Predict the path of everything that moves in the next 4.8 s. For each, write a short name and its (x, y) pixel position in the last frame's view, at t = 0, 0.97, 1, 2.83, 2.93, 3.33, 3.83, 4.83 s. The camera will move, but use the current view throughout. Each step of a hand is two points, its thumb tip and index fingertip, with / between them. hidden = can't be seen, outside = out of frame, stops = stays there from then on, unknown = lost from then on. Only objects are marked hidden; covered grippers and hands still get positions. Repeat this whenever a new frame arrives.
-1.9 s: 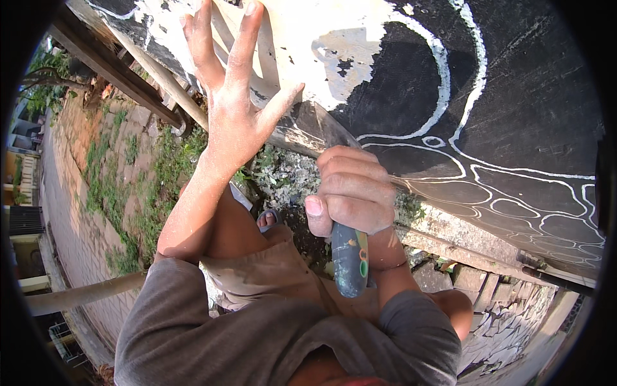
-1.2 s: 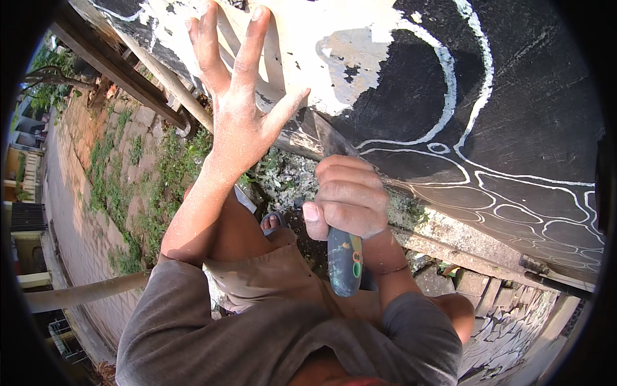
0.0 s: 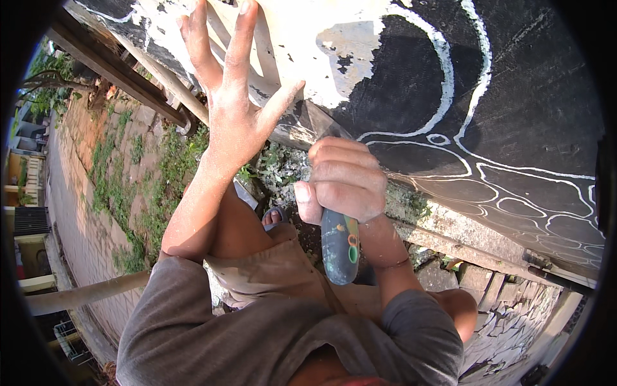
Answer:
metal paint scraper with green and black handle: (336, 169) (334, 178) (337, 177) (301, 187) (303, 186) (291, 177) (273, 173) (298, 156)
right hand: (302, 193)/(334, 207) (293, 184)/(325, 197) (295, 183)/(326, 195) (285, 193)/(291, 191) (286, 191)/(292, 190) (277, 178)/(285, 176) (298, 180)/(293, 169) (295, 177)/(298, 163)

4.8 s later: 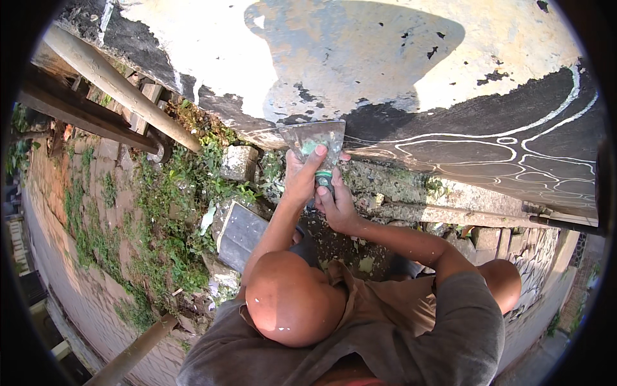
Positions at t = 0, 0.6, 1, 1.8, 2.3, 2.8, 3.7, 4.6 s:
metal paint scraper with green and black handle: (321, 164) (319, 166) (322, 166) (321, 168) (323, 170) (368, 172) (372, 158) (368, 159)
left hand: (323, 147)/(325, 138) (318, 146)/(323, 140) (319, 145)/(326, 140) (317, 147)/(324, 142) (323, 148)/(327, 142) (382, 143)/(384, 139) (398, 124)/(386, 105) (383, 125)/(364, 106)
right hand: (320, 189)/(317, 171) (320, 190)/(320, 172) (323, 188)/(322, 181) (323, 193)/(319, 180) (323, 190)/(321, 183) (365, 196)/(355, 214) (364, 186)/(348, 164) (369, 189)/(341, 198)

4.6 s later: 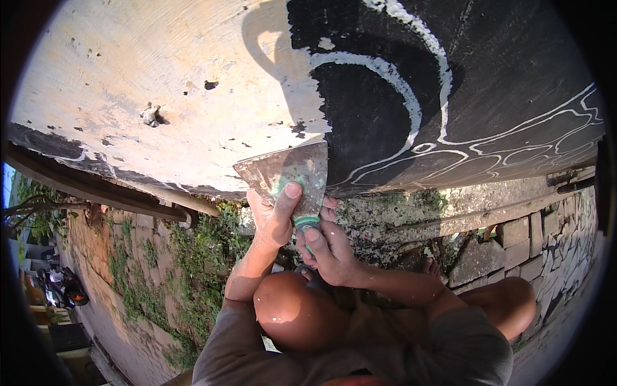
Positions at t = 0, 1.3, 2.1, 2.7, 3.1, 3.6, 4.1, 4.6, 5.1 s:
metal paint scraper with green and black handle: (304, 207) (291, 199) (294, 205) (307, 209) (303, 209) (299, 211) (297, 210) (302, 213) (307, 214)
left hand: (293, 182)/(296, 165) (277, 174)/(287, 152) (279, 173)/(282, 145) (298, 192)/(298, 175) (293, 192)/(294, 176) (283, 188)/(280, 161) (284, 186)/(281, 160) (295, 188)/(295, 166) (294, 180)/(294, 153)
right hand: (309, 231)/(300, 241) (299, 221)/(285, 228) (302, 229)/(286, 241) (310, 225)/(304, 233) (307, 222)/(300, 227) (305, 227)/(290, 230) (309, 227)/(296, 247) (308, 232)/(296, 244) (312, 232)/(300, 244)

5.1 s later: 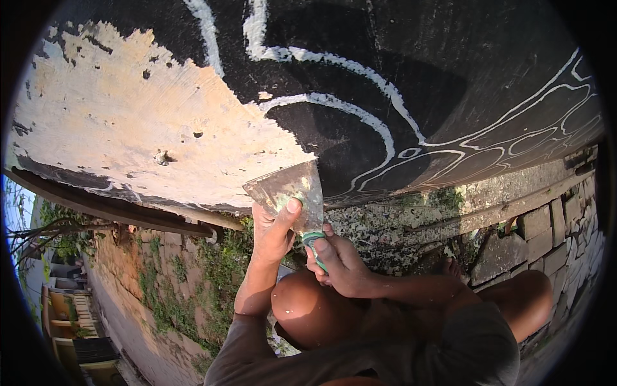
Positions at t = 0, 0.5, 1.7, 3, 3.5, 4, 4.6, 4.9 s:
metal paint scraper with green and black handle: (308, 225) (293, 229) (282, 214) (182, 175) (171, 212) (460, 100) hidden (578, 106)
left hand: (291, 196)/(292, 171) (280, 195)/(283, 167) (249, 171)/(276, 152) (125, 120)/(178, 96) (109, 146)/(157, 127) unknown
right hand: (314, 240)/(306, 252) (300, 249)/(293, 270) (300, 233)/(288, 255) (223, 201)/(224, 242) (208, 222)/(204, 263) (463, 229)/(414, 206) unknown

